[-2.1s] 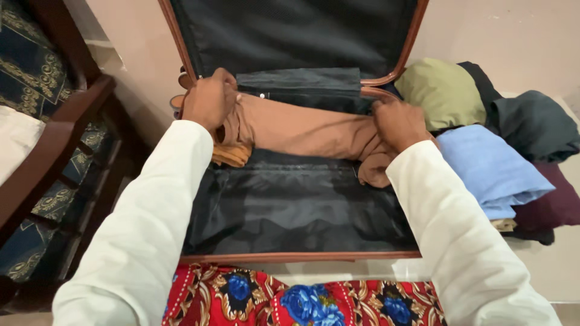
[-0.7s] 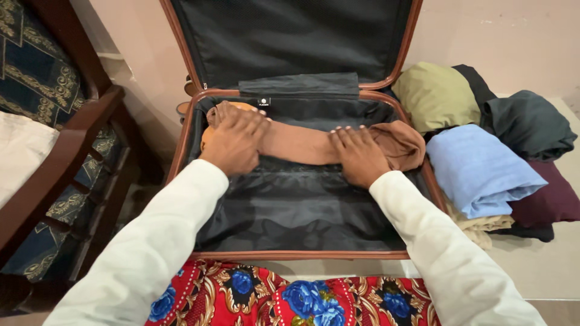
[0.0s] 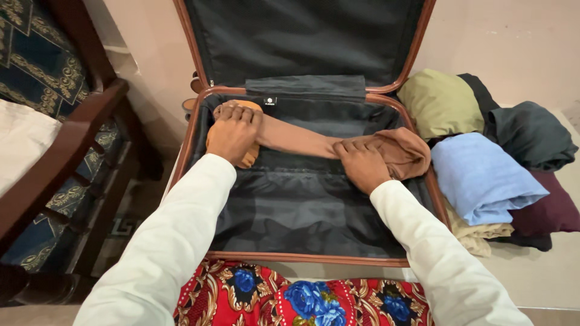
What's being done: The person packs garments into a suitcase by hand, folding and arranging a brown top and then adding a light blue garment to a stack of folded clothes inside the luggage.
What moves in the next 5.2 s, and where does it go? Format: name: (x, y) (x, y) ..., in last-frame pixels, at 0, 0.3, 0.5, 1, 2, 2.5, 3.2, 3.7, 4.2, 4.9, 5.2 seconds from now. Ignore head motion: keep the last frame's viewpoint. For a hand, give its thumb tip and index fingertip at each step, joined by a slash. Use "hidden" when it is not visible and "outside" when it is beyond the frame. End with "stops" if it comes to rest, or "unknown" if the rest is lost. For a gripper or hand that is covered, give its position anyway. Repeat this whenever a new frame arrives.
brown top: (315, 144) (314, 145) (316, 148) (334, 151) (339, 150) (341, 151) (342, 152) stops
left hand: (250, 125)/(252, 110) (243, 118)/(242, 105) (241, 120)/(240, 107) (240, 117)/(209, 98) (255, 117)/(249, 110) (254, 136)/(249, 110) (262, 145)/(269, 118) (267, 149)/(268, 125) (271, 147)/(272, 133) (268, 150)/(254, 134) (265, 152)/(263, 135)
right hand: (345, 157)/(340, 145) (340, 158)/(337, 149) (331, 170)/(330, 142) (257, 133)/(265, 124) (266, 123)/(259, 113) (282, 110)/(263, 117) (284, 114)/(283, 101) (278, 134)/(275, 123) (286, 126)/(281, 115) (285, 131)/(278, 124) (278, 123)/(278, 125)

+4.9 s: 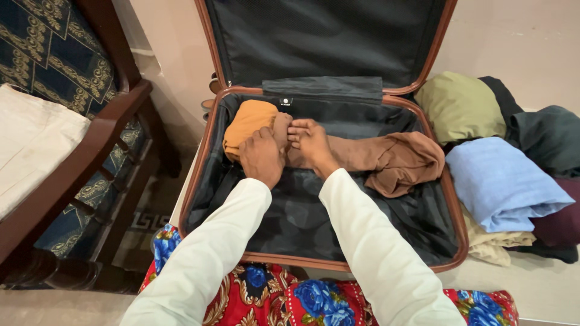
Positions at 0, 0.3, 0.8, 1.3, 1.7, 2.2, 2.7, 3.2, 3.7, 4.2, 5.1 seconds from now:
left hand: (282, 150)/(269, 135) (279, 152)/(278, 136) (293, 160)/(283, 128) (281, 153)/(280, 122) (280, 147)/(271, 117) (280, 146)/(268, 117) (279, 150)/(276, 119) (283, 155)/(288, 128) (285, 162)/(285, 129) (301, 156)/(275, 133) (283, 165)/(288, 151)
right hand: (300, 131)/(293, 124) (293, 123)/(293, 124) (298, 128)/(309, 122) (306, 127)/(307, 120) (308, 151)/(313, 129) (302, 147)/(305, 129) (308, 136)/(304, 129) (302, 130)/(308, 126) (297, 140)/(294, 125) (298, 146)/(299, 125) (304, 134)/(307, 125)

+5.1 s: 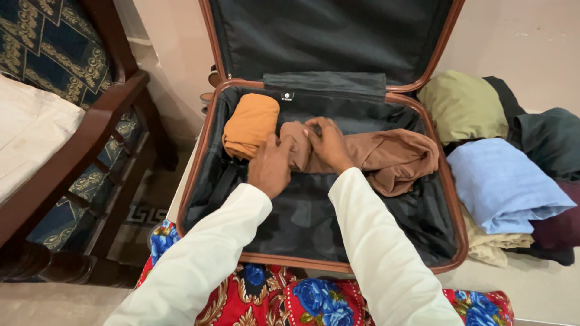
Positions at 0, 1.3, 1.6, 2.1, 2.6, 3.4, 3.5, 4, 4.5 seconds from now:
brown top: (362, 149) (363, 150) (365, 148) (364, 148) (363, 148) (363, 149) (356, 145) (350, 145) (350, 146)
left hand: (285, 162)/(290, 147) (287, 168)/(308, 152) (287, 170)/(308, 153) (288, 169)/(309, 152) (300, 159)/(298, 157) (305, 142)/(281, 129) (296, 135)/(272, 123) (286, 135)/(265, 118) (288, 135)/(266, 118)
right hand: (306, 130)/(309, 121) (312, 120)/(313, 120) (312, 126)/(313, 124) (313, 125)/(316, 126) (312, 124)/(315, 124) (318, 122)/(318, 122) (320, 121)/(320, 121) (315, 158)/(322, 135) (310, 138)/(313, 136)

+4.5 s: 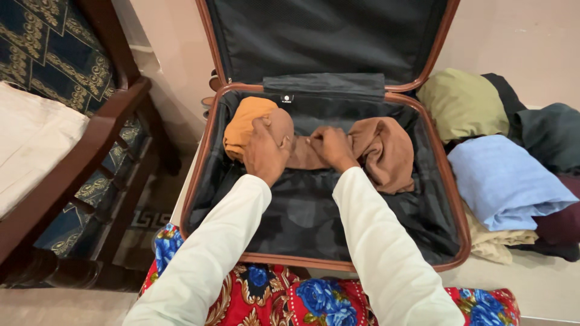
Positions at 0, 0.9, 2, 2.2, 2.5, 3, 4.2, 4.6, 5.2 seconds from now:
left hand: (287, 137)/(265, 121) (283, 134)/(262, 121) (284, 137)/(263, 123) (286, 137)/(266, 120) (294, 145)/(281, 123) (296, 158)/(309, 134) (304, 158)/(314, 145) (310, 157)/(311, 152) (315, 162)/(318, 154)
right hand: (309, 140)/(312, 137) (328, 160)/(327, 134) (316, 155)/(319, 142) (318, 156)/(324, 137) (313, 132)/(308, 124) (321, 127)/(319, 120) (317, 129)/(314, 124) (296, 115)/(297, 108) (300, 112)/(306, 120)

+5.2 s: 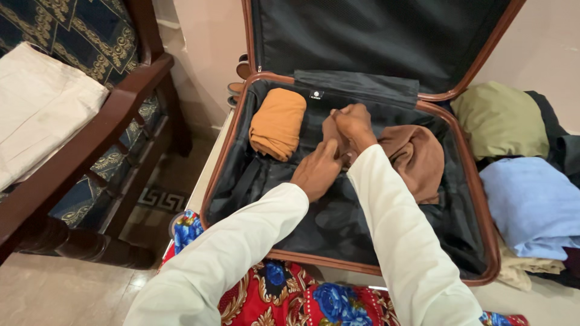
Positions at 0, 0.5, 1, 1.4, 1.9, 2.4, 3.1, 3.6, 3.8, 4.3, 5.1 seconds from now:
brown top: (383, 149) (384, 148) (383, 147) (388, 149) (388, 150) (382, 147) (350, 139) (352, 140) (356, 142) (356, 142) (358, 137)
left hand: (342, 166)/(346, 157) (340, 175)/(344, 166) (336, 179)/(342, 168) (342, 168)/(339, 164) (330, 139)/(323, 135) (338, 138)/(315, 137) (312, 109)/(288, 108) (309, 108)/(289, 108) (310, 108)/(290, 107) (310, 109)/(291, 110) (313, 112)/(292, 112)
right hand: (330, 111)/(335, 120) (325, 110)/(333, 115) (324, 121)/(331, 122) (354, 110)/(353, 111) (350, 133)/(354, 129) (358, 136)/(349, 130) (388, 168)/(390, 140) (406, 150)/(412, 125) (365, 152)/(372, 128) (358, 159)/(358, 155) (375, 117)/(374, 118)

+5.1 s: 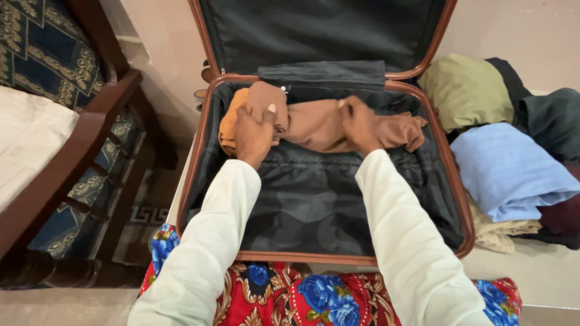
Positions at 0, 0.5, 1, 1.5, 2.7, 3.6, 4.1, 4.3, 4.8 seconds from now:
brown top: (324, 126) (324, 132) (322, 125) (321, 129) (329, 129) (339, 128) stops
left hand: (273, 107)/(255, 110) (269, 101)/(252, 107) (263, 99)/(249, 108) (266, 101)/(249, 109) (277, 110)/(249, 106) (290, 121)/(277, 109) (300, 145)/(303, 122) (305, 148)/(297, 117) (297, 154)/(302, 116)
right hand: (340, 104)/(340, 105) (340, 118)/(345, 116) (375, 132)/(379, 128) (330, 136)/(334, 128) (293, 148)/(287, 122) (312, 131)/(304, 114) (317, 129)/(306, 110) (321, 130)/(308, 111) (311, 141)/(314, 134)

